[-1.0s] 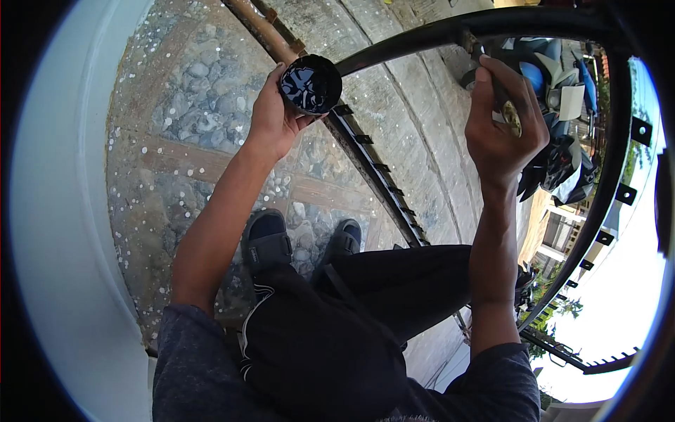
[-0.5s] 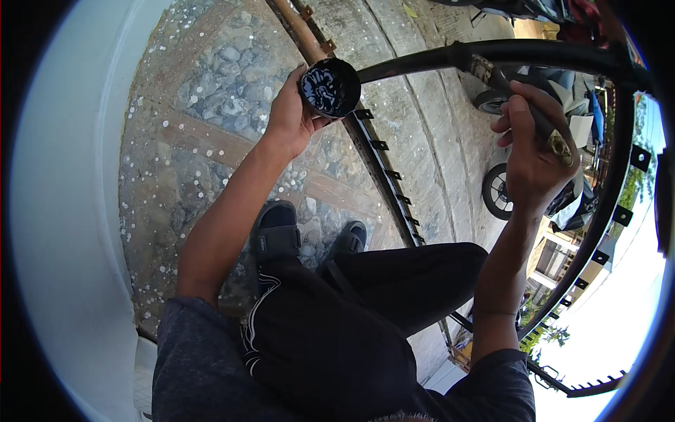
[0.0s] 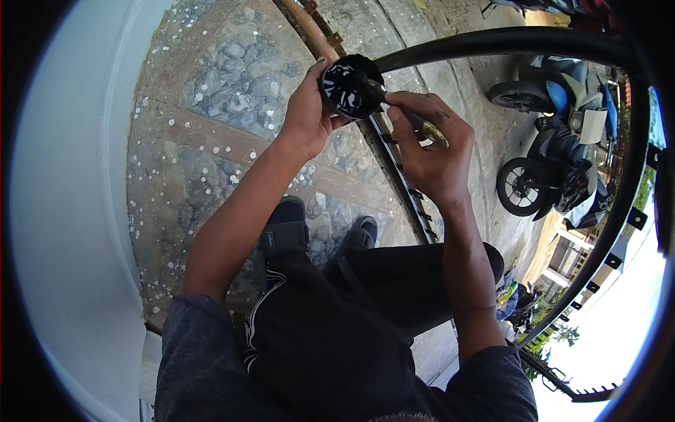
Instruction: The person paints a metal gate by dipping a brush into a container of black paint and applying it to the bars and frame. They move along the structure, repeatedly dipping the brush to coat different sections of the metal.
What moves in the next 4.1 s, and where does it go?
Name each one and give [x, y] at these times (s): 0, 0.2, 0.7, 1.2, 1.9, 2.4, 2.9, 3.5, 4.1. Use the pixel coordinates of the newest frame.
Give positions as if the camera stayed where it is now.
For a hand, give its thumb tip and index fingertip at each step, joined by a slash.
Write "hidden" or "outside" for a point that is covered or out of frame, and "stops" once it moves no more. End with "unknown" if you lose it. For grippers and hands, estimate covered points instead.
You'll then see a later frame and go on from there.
black paint container: [352, 87] [349, 80] [362, 77] [366, 78] [321, 79] [310, 80] [287, 81] [282, 83] [289, 84]
paint brush: [405, 113] [422, 100] [410, 111] [409, 106] [402, 101] [404, 91] [390, 90] [359, 91] [364, 91]
left hand: [321, 65]/[352, 70] [320, 59]/[350, 63] [343, 57]/[368, 62] [351, 59]/[373, 64] [302, 63]/[326, 65] [289, 63]/[316, 64] [262, 67]/[293, 65] [256, 70]/[286, 66] [260, 71]/[292, 68]
right hand: [393, 113]/[391, 98] [431, 101]/[426, 92] [429, 121]/[419, 108] [423, 120]/[416, 107] [413, 102]/[405, 96] [397, 86]/[400, 81] [383, 92]/[387, 85] [353, 89]/[354, 82] [363, 93]/[362, 85]

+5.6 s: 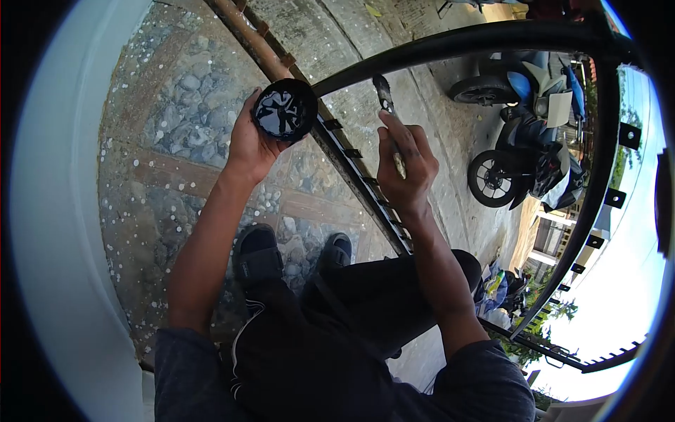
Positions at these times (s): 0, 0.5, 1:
black paint container: [285, 110] [290, 112] [272, 93]
paint brush: [391, 127] [334, 134] [331, 149]
left hand: [258, 93]/[291, 90] [258, 96]/[287, 95] [248, 82]/[273, 79]
right hand: [391, 132]/[390, 113] [323, 137]/[320, 120] [320, 141]/[322, 122]

